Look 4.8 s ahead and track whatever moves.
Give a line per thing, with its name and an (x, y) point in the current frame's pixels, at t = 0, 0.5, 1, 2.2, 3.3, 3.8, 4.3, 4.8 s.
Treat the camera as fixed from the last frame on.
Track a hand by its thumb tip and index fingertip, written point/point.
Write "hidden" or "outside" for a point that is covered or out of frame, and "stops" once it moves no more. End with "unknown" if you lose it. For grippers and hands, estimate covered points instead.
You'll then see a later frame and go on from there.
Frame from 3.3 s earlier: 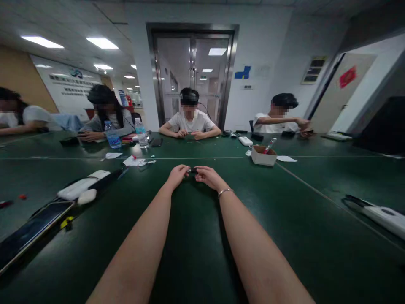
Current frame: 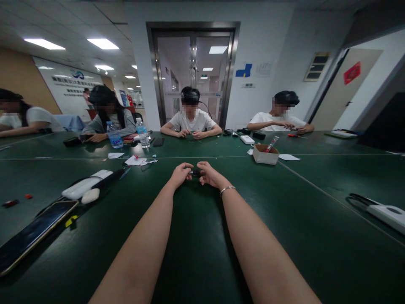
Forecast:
small black gadget: (196, 173) (194, 172) (195, 172) hidden (246, 185) (203, 171) stops

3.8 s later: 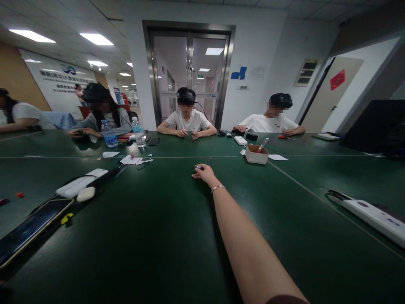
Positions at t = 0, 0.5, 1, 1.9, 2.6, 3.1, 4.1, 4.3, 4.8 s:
right hand: (198, 169)/(198, 167) (195, 171)/(195, 170) (197, 174)/(193, 172) (192, 175)/(193, 173) (197, 170)/(197, 167) stops

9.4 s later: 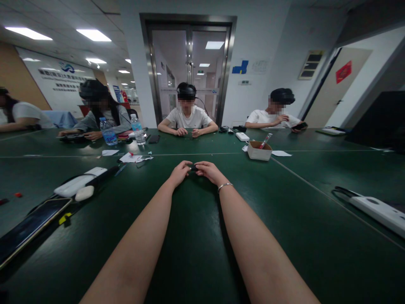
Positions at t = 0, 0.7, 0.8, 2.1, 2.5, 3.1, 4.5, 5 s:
small black gadget: (193, 169) (192, 168) (193, 168) (193, 168) (192, 169) (192, 169) hidden (156, 193)
right hand: (199, 167)/(198, 165) (199, 167)/(197, 165) (199, 167)/(197, 165) (198, 167)/(198, 165) (198, 167)/(198, 165) (192, 173)/(194, 170) unknown

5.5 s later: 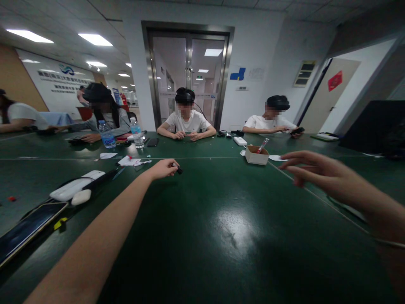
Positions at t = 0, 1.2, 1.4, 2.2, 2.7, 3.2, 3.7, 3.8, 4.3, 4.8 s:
small black gadget: (178, 170) (191, 174) stops
left hand: (181, 169)/(182, 168) (190, 170)/(190, 172) (190, 170)/(190, 174) (187, 168)/(185, 180) (188, 168)/(188, 176) (191, 171)/(188, 172) (192, 173)/(189, 172) stops
right hand: (285, 168)/(279, 162) (195, 174)/(197, 169) (195, 174)/(197, 170) (194, 178)/(195, 170) (196, 173)/(196, 170) stops

